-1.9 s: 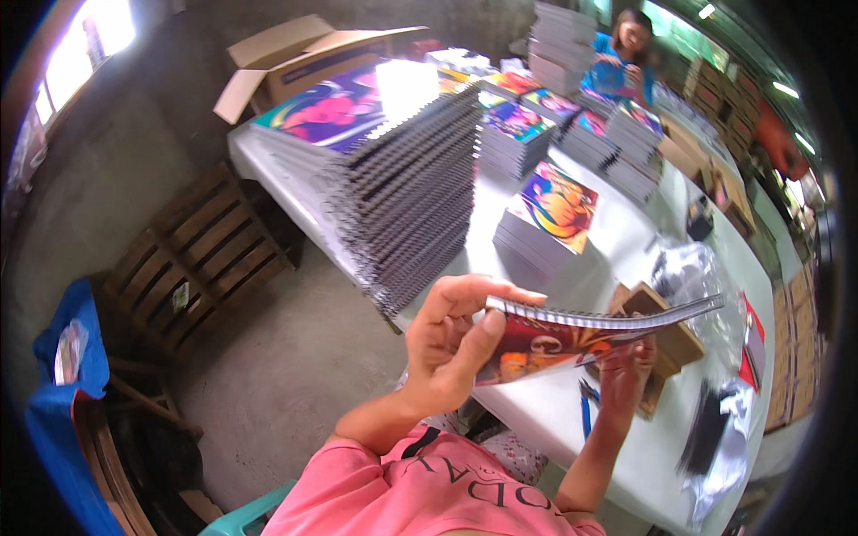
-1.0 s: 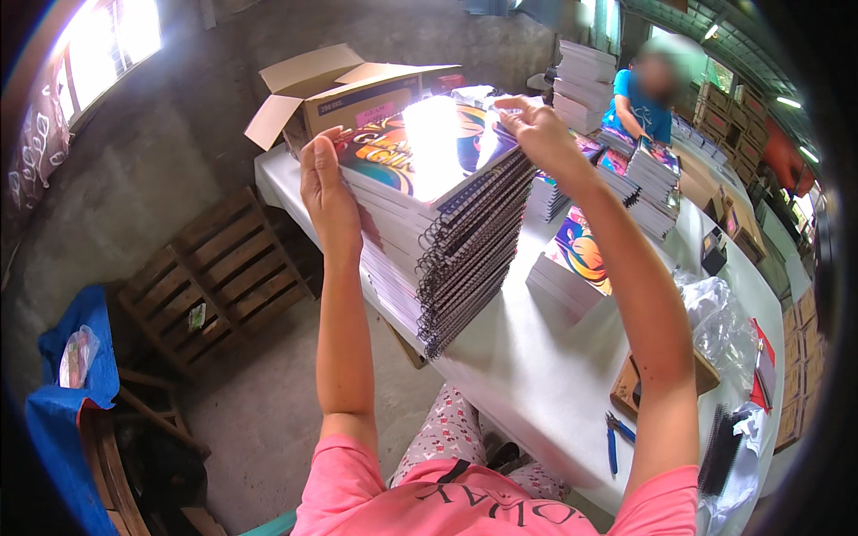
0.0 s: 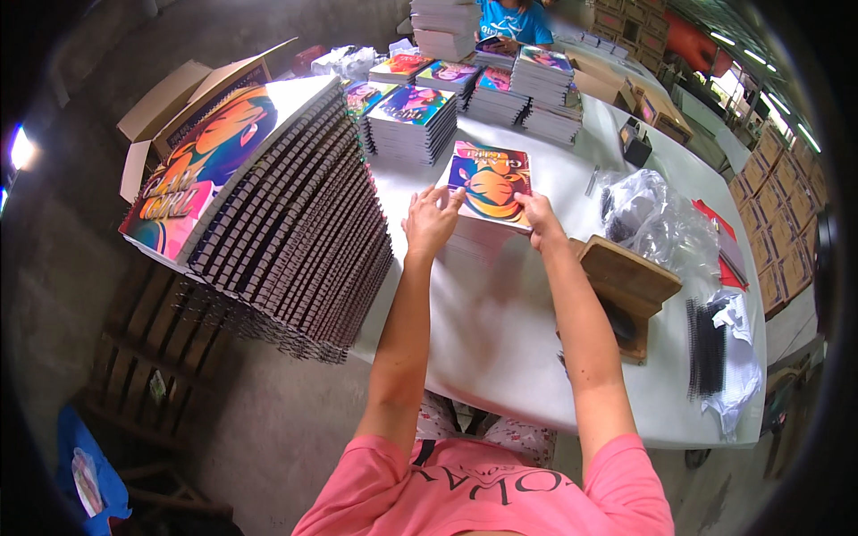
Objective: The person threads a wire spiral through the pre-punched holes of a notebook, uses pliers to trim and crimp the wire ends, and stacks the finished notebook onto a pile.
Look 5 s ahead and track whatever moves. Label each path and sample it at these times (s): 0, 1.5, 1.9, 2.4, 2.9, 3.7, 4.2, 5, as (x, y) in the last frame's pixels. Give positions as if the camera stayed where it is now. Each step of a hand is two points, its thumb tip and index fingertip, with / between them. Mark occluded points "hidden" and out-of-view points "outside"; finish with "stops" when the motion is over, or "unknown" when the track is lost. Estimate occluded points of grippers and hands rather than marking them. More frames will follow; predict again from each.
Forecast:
colorful Glam Girl notebook: (489, 185) (495, 346) (493, 351) (496, 358) (498, 347) (495, 346) stops
black rubber pad: (617, 322) (617, 322) (617, 322) (617, 322) (617, 322) (617, 322) (617, 322) (579, 373)
black wire spiral: hidden hidden hidden hidden (696, 348) (584, 368) (596, 382) (591, 399)
left hand: (471, 191)/(452, 186) (458, 337)/(427, 292) (475, 359)/(433, 322) (524, 368)/(531, 360) (520, 369)/(541, 353) (549, 373)/(551, 347) (557, 371)/(551, 355) (554, 386)/(540, 362)
right hand: (520, 189)/(512, 191) (553, 349)/(556, 314) (519, 375)/(536, 350) (679, 342)/(694, 319) (710, 326)/(712, 310) (589, 369)/(582, 361) (582, 384)/(590, 358) (590, 368)/(587, 360)

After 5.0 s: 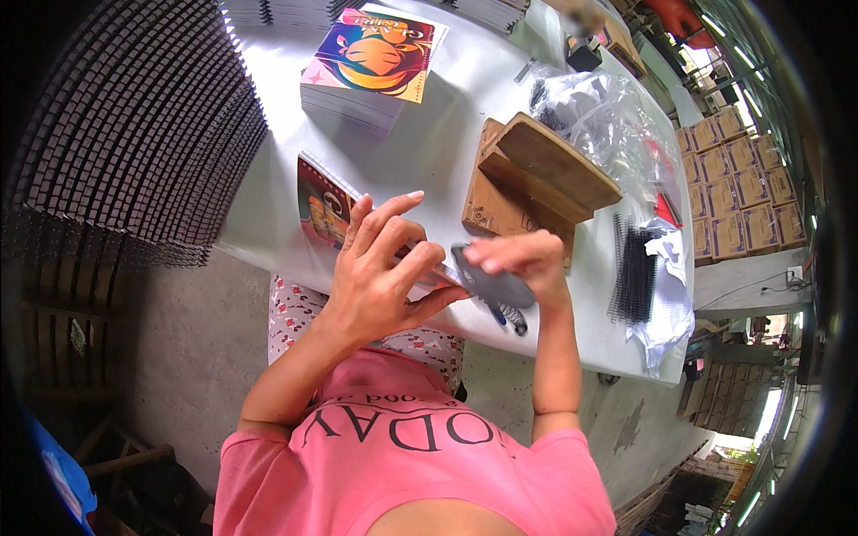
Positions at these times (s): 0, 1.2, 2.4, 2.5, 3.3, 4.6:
colorful Glam Girl notebook: (369, 230) (410, 245) (422, 254) (427, 247) (358, 201) (336, 165)
blue-handled pliers: (493, 311) (493, 311) (493, 311) (493, 311) (493, 270) (420, 251)
black rubber pad: (491, 276) (479, 205) (369, 212) (399, 182) (517, 209) (517, 209)
black wire spiral: (507, 314) (490, 263) (448, 248) (439, 231) (372, 179) (346, 129)
left hand: (457, 290)/(437, 259) (433, 254)/(381, 210) (402, 233)/(323, 176) (404, 227)/(331, 173) (298, 196)/(283, 192) (270, 191)/(194, 169)
right hand: (505, 271)/(502, 261) (468, 222)/(457, 207) (425, 202)/(391, 179) (446, 192)/(416, 170) (476, 287)/(496, 250) (416, 284)/(419, 238)

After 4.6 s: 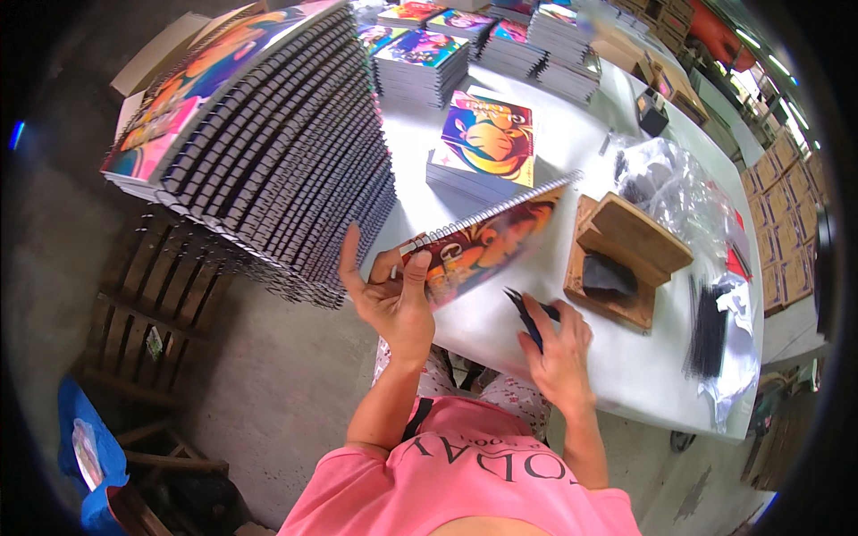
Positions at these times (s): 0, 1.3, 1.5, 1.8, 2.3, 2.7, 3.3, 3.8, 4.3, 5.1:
colorful Glam Girl notebook: (483, 241) outside (188, 85) (192, 76) (201, 81) stops
colorful Glam Girl notebook: (487, 137) (487, 137) (487, 137) (487, 137) (487, 137) (510, 150) (508, 139) (537, 147) (526, 146) (489, 237)
blue-handled pliers: (531, 314) (568, 334) stops
black wire spiral: (489, 213) (331, 100) (299, 82) (302, 63) hidden hidden hidden hidden hidden hidden
left hand: (428, 255)/(357, 227) (132, 155)/(127, 131) (96, 184)/(122, 133) (124, 159)/(123, 132) (78, 258)/(75, 222) (432, 392)/(349, 377) (494, 141)/(451, 132) (528, 169)/(486, 140) (540, 163)/(498, 123) (469, 268)/(417, 218)

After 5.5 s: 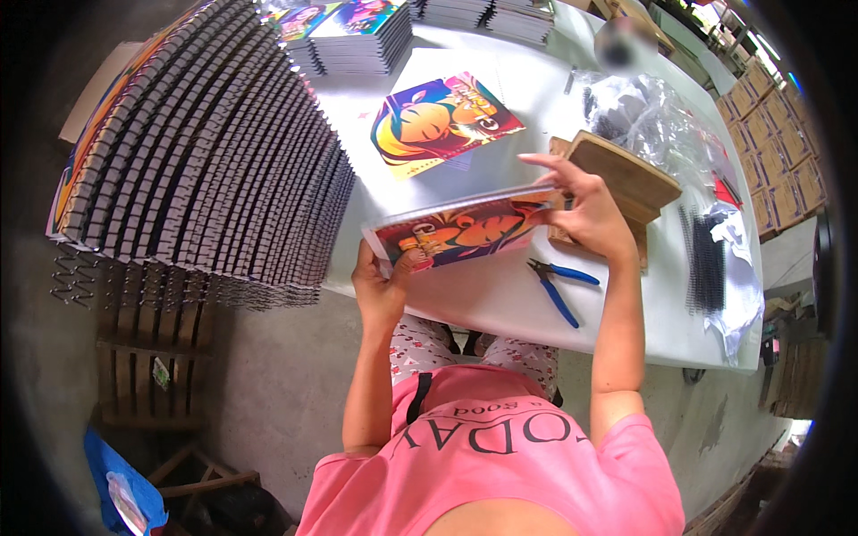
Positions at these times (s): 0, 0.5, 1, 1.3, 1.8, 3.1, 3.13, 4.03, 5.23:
colorful Glam Girl notebook: (463, 228) (467, 291) (471, 272) (466, 271) (470, 265) (471, 260) (471, 261) (476, 256) (491, 258)
black rubber pad: (567, 204) (567, 204) (567, 204) (567, 204) (567, 204) (567, 204) (567, 204) (591, 224) (542, 234)
black wire spiral: hidden hidden hidden hidden (676, 263) (598, 282) (598, 282) (599, 312) (575, 281)
left hand: (422, 251)/(400, 228) (436, 301)/(408, 274) (529, 286)/(532, 269) (531, 294)/(531, 283) (533, 286)/(551, 263) (555, 282)/(558, 250) (555, 282)/(557, 251) (552, 300)/(535, 266) (528, 281)/(498, 216)
right hand: (536, 221)/(521, 162) (521, 301)/(527, 287) (572, 298)/(581, 268) (692, 251)/(702, 236) (680, 231)/(691, 231) (595, 293)/(591, 275) (596, 290)/(591, 274) (618, 238)/(602, 220) (565, 245)/(549, 227)

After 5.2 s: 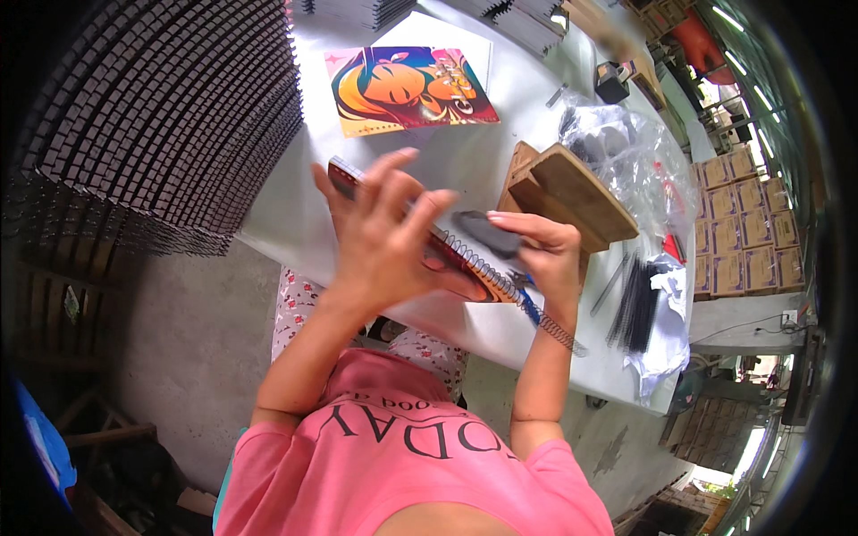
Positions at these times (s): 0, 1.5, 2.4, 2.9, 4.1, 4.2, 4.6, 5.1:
colorful Glam Girl notebook: (422, 244) (459, 262) (447, 203) (439, 203) (489, 211) (513, 223) hidden hidden
blue-handled pliers: (524, 295) hidden (511, 305) (467, 297) (491, 295) stops
black rubber pad: (488, 233) (424, 193) (561, 246) stops
black wire spiral: (512, 291) (494, 266) (455, 188) (457, 194) (535, 161) (580, 164) hidden hidden
left hand: (460, 279)/(446, 201) (449, 245)/(390, 176) (390, 212)/(377, 179) (381, 232)/(375, 212) (325, 255)/(261, 158) (305, 522)/(75, 316) unknown
right hand: (508, 250)/(497, 228) (468, 217)/(437, 183) (503, 313)/(526, 293) (442, 329)/(451, 285) (549, 238)/(547, 179) (572, 219)/(585, 152) unknown

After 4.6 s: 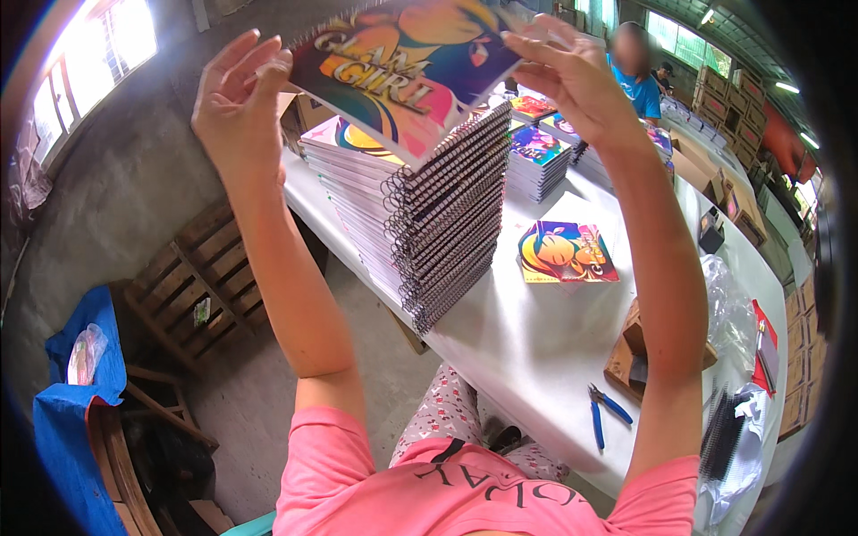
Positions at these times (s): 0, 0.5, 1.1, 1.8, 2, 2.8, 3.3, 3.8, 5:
colorful Glam Girl notebook: (399, 70) (401, 118) (386, 116) (386, 116) (386, 116) (386, 116) (386, 116) (386, 116) hidden
colorful Glam Girl notebook: (566, 252) (566, 252) (558, 256) (584, 245) (588, 247) (592, 241) (588, 245) (602, 248) (519, 371)
left hand: (287, 55)/(255, 38) (283, 117)/(313, 108) (547, 310)/(523, 272) (569, 244)/(533, 218) (584, 259)/(550, 230) (577, 191)/(572, 207) (558, 225)/(558, 229) (563, 241)/(549, 226) (508, 370)/(489, 333)
right hand: (514, 45)/(530, 19) (464, 88)/(483, 74) (599, 275)/(628, 265) (607, 250)/(600, 248) (609, 251)/(606, 250) (599, 254)/(605, 246) (610, 264)/(612, 253) (622, 265)/(630, 255) (552, 399)/(574, 370)

